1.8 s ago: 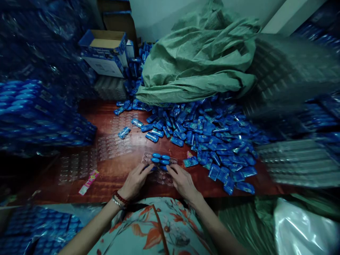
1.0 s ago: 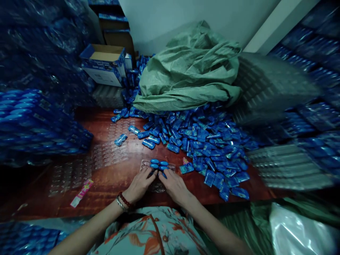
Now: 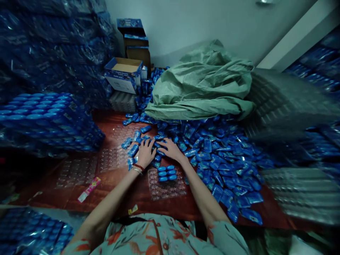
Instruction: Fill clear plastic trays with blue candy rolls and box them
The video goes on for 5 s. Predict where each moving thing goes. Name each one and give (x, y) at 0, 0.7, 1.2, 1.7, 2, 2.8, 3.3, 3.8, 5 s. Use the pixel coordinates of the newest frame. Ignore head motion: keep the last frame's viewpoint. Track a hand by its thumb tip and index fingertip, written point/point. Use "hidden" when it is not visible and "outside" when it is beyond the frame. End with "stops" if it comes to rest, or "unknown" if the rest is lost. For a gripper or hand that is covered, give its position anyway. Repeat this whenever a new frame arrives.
clear plastic tray: (167, 182) (167, 182) (164, 192) (159, 188) stops
blue candy roll: hidden hidden (121, 169) (118, 171) (115, 171) (158, 196) (156, 192) (154, 188) (153, 185)
blue candy roll: hidden hidden hidden (123, 179) (121, 176) (174, 195) (164, 196) (164, 192) (162, 186)
left hand: (155, 148)/(155, 139) (116, 191)/(110, 179) (117, 173)/(118, 164) (116, 174)/(117, 165) (115, 179)/(117, 168) (153, 203)/(160, 192) (150, 200)/(157, 195) (151, 196)/(159, 189) (122, 196)/(125, 185)
right hand: (159, 149)/(157, 142) (191, 179)/(189, 171) (172, 198)/(173, 192) (132, 189)/(125, 184) (126, 183)/(120, 174) (184, 202)/(175, 193) (173, 206)/(163, 196) (165, 196)/(158, 188) (198, 184)/(191, 173)

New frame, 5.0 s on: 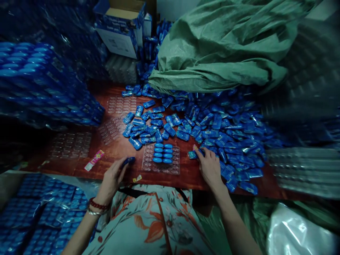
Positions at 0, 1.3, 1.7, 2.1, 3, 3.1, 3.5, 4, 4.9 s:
blue candy roll: (129, 161) hidden (154, 164) (158, 163) (157, 160) stops
blue candy roll: (195, 154) (188, 168) (167, 166) (167, 164) (167, 160) stops
blue candy roll: (135, 144) (135, 144) (135, 144) (135, 144) (131, 162) (126, 160) (149, 171) (156, 172) (150, 172)
blue candy roll: hidden hidden hidden hidden (172, 128) (173, 129) (171, 130) (179, 173) (171, 177)
left hand: (127, 167)/(129, 158) (152, 172)/(159, 166) (153, 169)/(161, 163) (148, 163)/(155, 156) (135, 165)/(133, 159) (133, 163)/(130, 159) (149, 174)/(153, 169) (153, 186)/(159, 174) (147, 178)/(154, 170)
right hand: (201, 159)/(195, 149) (186, 172)/(182, 163) (174, 172)/(165, 166) (168, 171)/(164, 162) (172, 126)/(166, 125) (174, 129)/(166, 127) (173, 134)/(167, 129) (183, 176)/(183, 171) (179, 184)/(171, 178)

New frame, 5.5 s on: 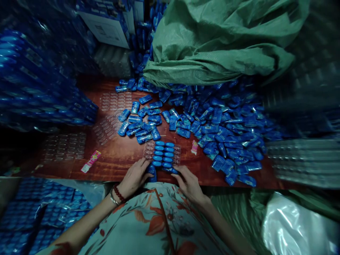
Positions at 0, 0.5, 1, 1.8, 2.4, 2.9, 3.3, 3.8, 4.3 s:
blue candy roll: (152, 172) (153, 169) (154, 166) (154, 162) stops
blue candy roll: (171, 171) (170, 170) (168, 167) (165, 162) stops
blue candy roll: hidden hidden hidden hidden hidden hidden (130, 126) (143, 145) (146, 145)
blue candy roll: hidden hidden hidden hidden hidden hidden (178, 122) (177, 140) (176, 144)
left hand: (153, 173)/(154, 161) (147, 172)/(153, 167) (157, 178)/(160, 176) (155, 165)/(161, 159) (124, 130)/(129, 124) unknown
right hand: (175, 174)/(171, 168) (176, 174)/(171, 167) (169, 177)/(165, 174) (170, 165)/(164, 159) (162, 126)/(157, 124) (145, 116)/(140, 113) (177, 125)/(179, 120) (184, 147)/(177, 143) (184, 151)/(176, 146)

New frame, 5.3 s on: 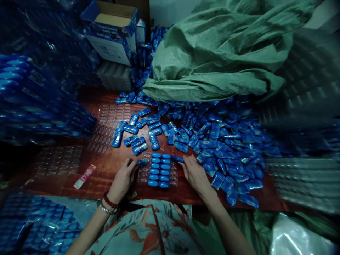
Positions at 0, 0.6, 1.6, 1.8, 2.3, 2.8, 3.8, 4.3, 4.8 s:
blue candy roll: (142, 162) (138, 156) (131, 160) (123, 155) (121, 155) stops
blue candy roll: hidden hidden hidden hidden hidden hidden hidden (140, 126) (133, 167)
blue candy roll: (155, 142) (155, 142) (155, 142) (155, 142) (155, 142) (155, 142) (155, 142) (153, 141) (189, 171)
left hand: (137, 166)/(141, 161) (138, 159)/(137, 154) (131, 164)/(132, 156) (122, 154)/(121, 148) (127, 144)/(130, 139) (139, 158)/(140, 151) (145, 158)/(150, 154) (142, 140)/(142, 135) (130, 169)/(131, 164)
right hand: (181, 162)/(180, 159) (182, 160)/(179, 160) (181, 161)/(177, 159) (180, 160)/(177, 160) (180, 160)/(176, 159) (178, 160)/(176, 159) (178, 160)/(175, 157) (152, 144)/(157, 139) (194, 172)/(192, 164)

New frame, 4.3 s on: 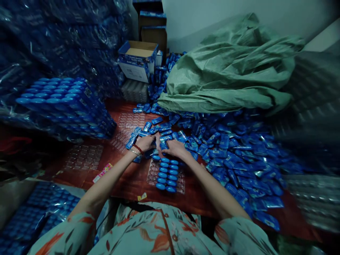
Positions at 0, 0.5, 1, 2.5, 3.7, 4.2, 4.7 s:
blue candy roll: (136, 159) (136, 159) (136, 159) (135, 157) (153, 166) (153, 164) (152, 161)
blue candy roll: (154, 132) (148, 163) (154, 160) (154, 156) stops
blue candy roll: (164, 146) (198, 174) (188, 171) (181, 164) stops
blue candy roll: hidden hidden hidden (183, 152) (181, 170) (182, 169) (179, 165)
left hand: (154, 145)/(154, 140) (144, 169)/(144, 165) (145, 165)/(153, 161) (137, 159)/(135, 151) (150, 173)/(158, 168) (151, 171)/(157, 164) (147, 151)/(146, 149)
right hand: (163, 148)/(167, 145) (203, 177)/(201, 170) (192, 177)/(184, 172) (186, 161)/(184, 155) (189, 181)/(182, 176) (186, 177)/(180, 169) (194, 160)/(192, 153)

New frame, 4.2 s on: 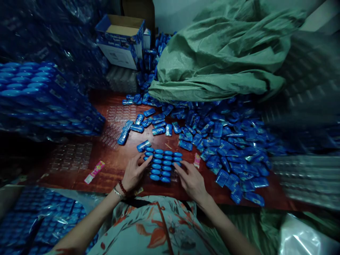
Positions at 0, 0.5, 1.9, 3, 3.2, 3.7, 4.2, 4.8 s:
clear plastic tray: (161, 166) (161, 166) (161, 166) (161, 166) (161, 166) (161, 166) (159, 159) (160, 159)
blue candy roll: (143, 146) (140, 144) (145, 161) stops
blue candy roll: (185, 145) (185, 146) hidden (175, 162) stops
blue candy roll: hidden hidden (159, 125) (129, 163) (141, 165) (145, 167) stops
blue candy roll: hidden hidden (158, 131) (184, 177) (176, 171) (175, 168) stops
left hand: (145, 166)/(151, 158) (141, 146)/(139, 144) (143, 169)/(150, 163) (128, 163)/(128, 161) (137, 168)/(140, 165) (138, 168)/(147, 163) (141, 169)/(143, 163) (156, 130)/(158, 128)
right hand: (181, 169)/(175, 161) (189, 151)/(186, 144) (176, 170)/(171, 169) (189, 180)/(185, 174) (185, 177)/(179, 171) (178, 175)/(172, 175) (179, 169)/(173, 165) (180, 131)/(178, 125)

